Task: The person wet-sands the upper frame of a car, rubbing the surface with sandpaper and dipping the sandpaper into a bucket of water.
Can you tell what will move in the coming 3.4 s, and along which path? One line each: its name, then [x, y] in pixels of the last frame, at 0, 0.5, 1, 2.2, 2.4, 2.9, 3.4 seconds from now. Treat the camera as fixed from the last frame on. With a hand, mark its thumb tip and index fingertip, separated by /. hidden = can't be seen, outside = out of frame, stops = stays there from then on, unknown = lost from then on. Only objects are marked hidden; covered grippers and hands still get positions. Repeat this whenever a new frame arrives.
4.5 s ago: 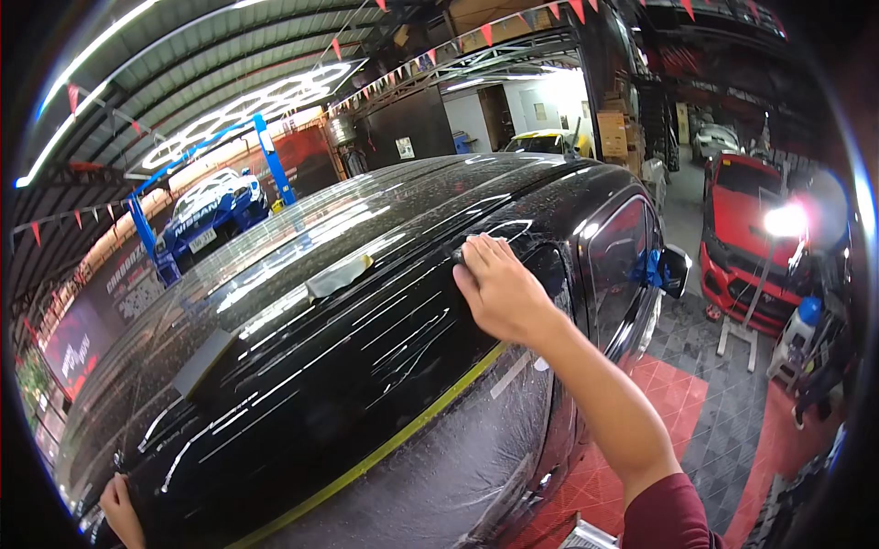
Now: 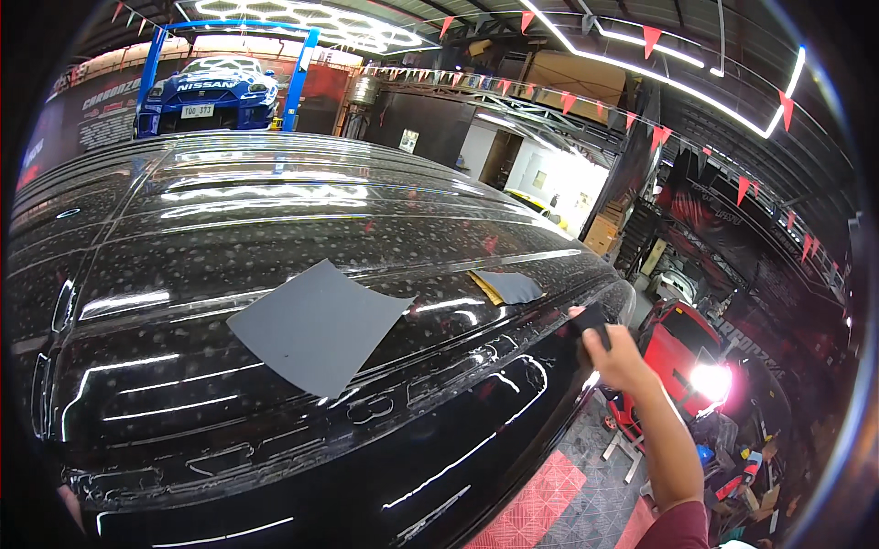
dark grey sandpaper wrapped on a sanding block: [592, 327] [585, 352] [460, 438] [533, 438] [505, 457] [425, 503] outside
right hand: [583, 333]/[575, 316] [577, 362]/[560, 334] [465, 448]/[438, 414] [499, 441]/[507, 396] [434, 475]/[439, 419] [446, 480]/[401, 463] outside

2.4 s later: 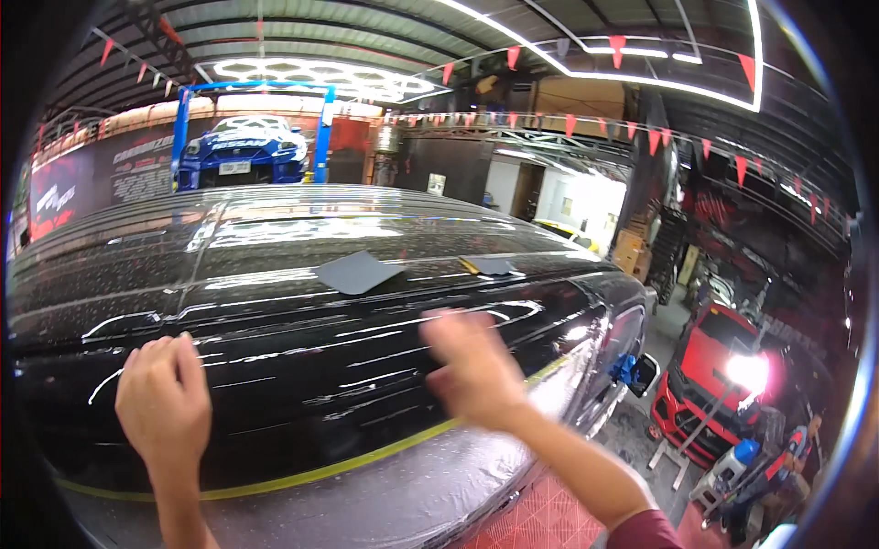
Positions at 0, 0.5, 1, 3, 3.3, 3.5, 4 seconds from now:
dark grey sandpaper wrapped on a sanding block: [483, 361] [425, 391] [229, 432] [268, 306] [226, 344] [197, 373] [235, 391]
left hand: [174, 339]/[172, 351] [169, 330]/[166, 358] [160, 333]/[158, 346] [54, 323]/[66, 343] [73, 327]/[75, 329] [45, 352]/[49, 354] [33, 336]/[48, 361]
right hand: [434, 376]/[433, 326] [443, 383]/[404, 343] [274, 423]/[212, 385] [243, 319]/[247, 286] unknown

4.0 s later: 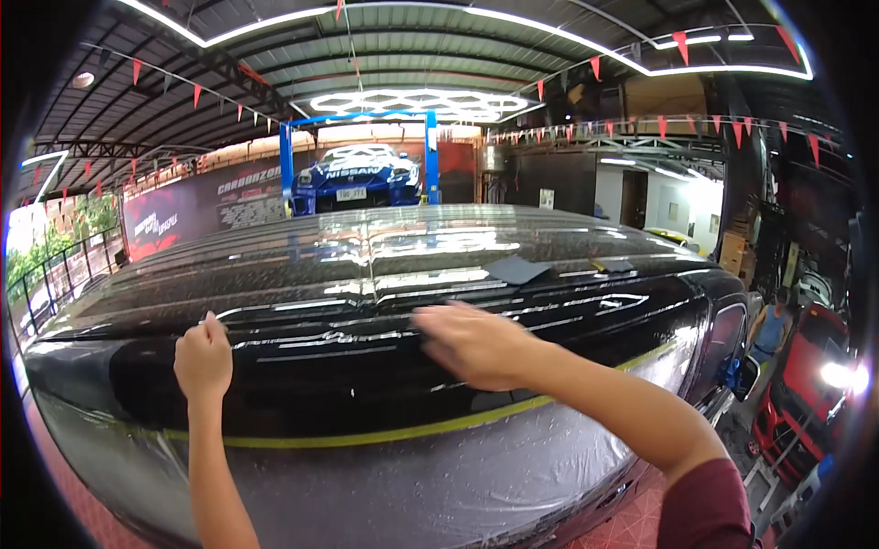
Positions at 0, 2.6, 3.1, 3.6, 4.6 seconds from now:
dark grey sandpaper wrapped on a sanding block: [439, 350] outside outside [686, 435] [519, 253]
right hand: [440, 347]/[432, 316] outside outside [683, 436]/[675, 428] [481, 273]/[471, 260]

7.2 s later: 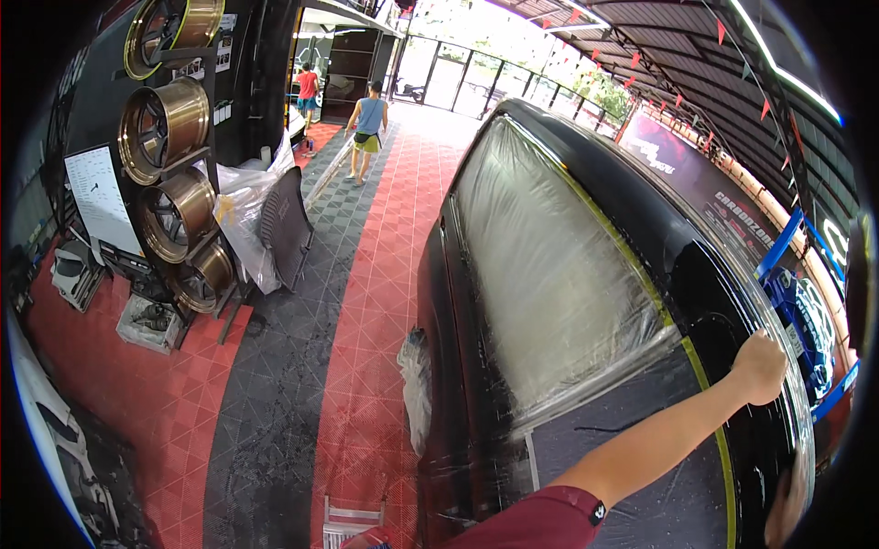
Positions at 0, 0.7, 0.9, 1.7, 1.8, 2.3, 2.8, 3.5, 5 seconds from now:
dark grey sandpaper wrapped on a sanding block: hidden [778, 394] [780, 407] [758, 351] [749, 319] [752, 341] [750, 359] hidden [758, 427]
left hand: [771, 373]/[765, 376] [749, 303]/[735, 310] [747, 308]/[736, 314] [746, 307]/[737, 314] [740, 302]/[731, 307] [732, 292]/[725, 291] [726, 279]/[724, 279] [712, 264]/[707, 267] [731, 276]/[725, 284]

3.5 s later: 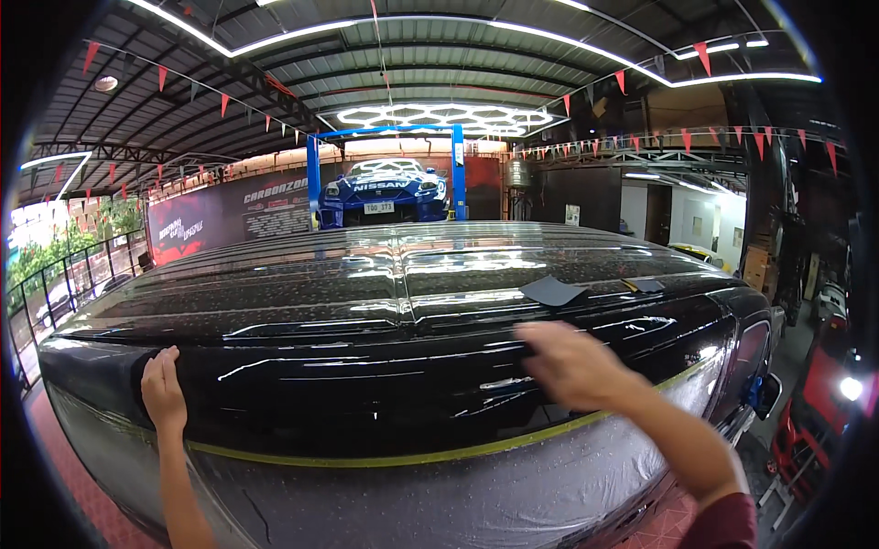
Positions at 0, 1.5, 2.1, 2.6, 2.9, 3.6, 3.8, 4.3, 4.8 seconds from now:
dark grey sandpaper wrapped on a sanding block: hidden [307, 395] [283, 392] [206, 379] [241, 396] [307, 412] [177, 383] [261, 373] [622, 346]
left hand: [167, 347]/[176, 345] [176, 340]/[189, 342] outside outside outside outside outside outside outside
right hand: [521, 362]/[520, 345] [327, 404]/[280, 367] [268, 396]/[231, 365] [213, 388]/[192, 352] [241, 404]/[228, 357] [322, 410]/[286, 365] [204, 384]/[200, 358] [287, 385]/[290, 357] [617, 354]/[621, 324]

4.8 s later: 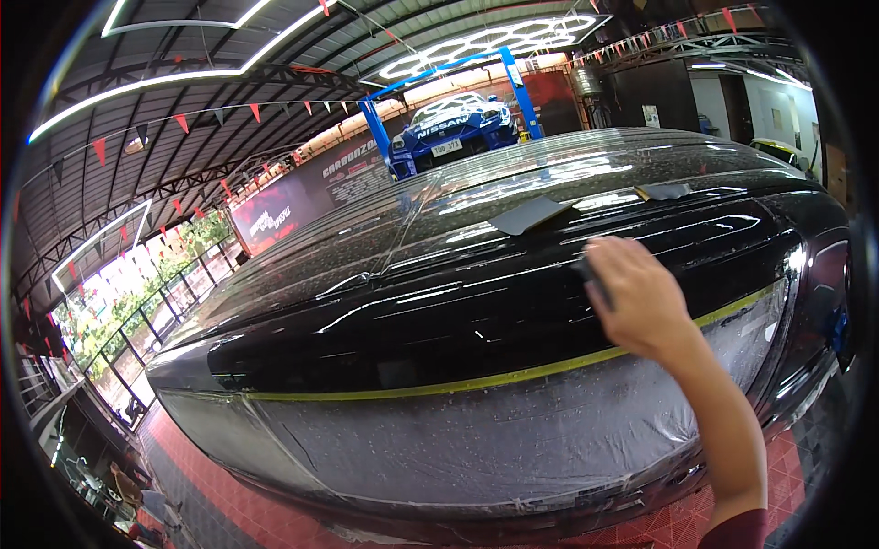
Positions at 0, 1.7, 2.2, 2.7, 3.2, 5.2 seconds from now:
dark grey sandpaper wrapped on a sanding block: [592, 277] outside outside outside [588, 530] hidden
left hand: outside [581, 548]/[583, 546] outside outside [573, 533]/[613, 495] [460, 283]/[446, 249]
right hand: [586, 287]/[586, 249] [645, 543]/[637, 548] outside outside [723, 451]/[721, 448] unknown

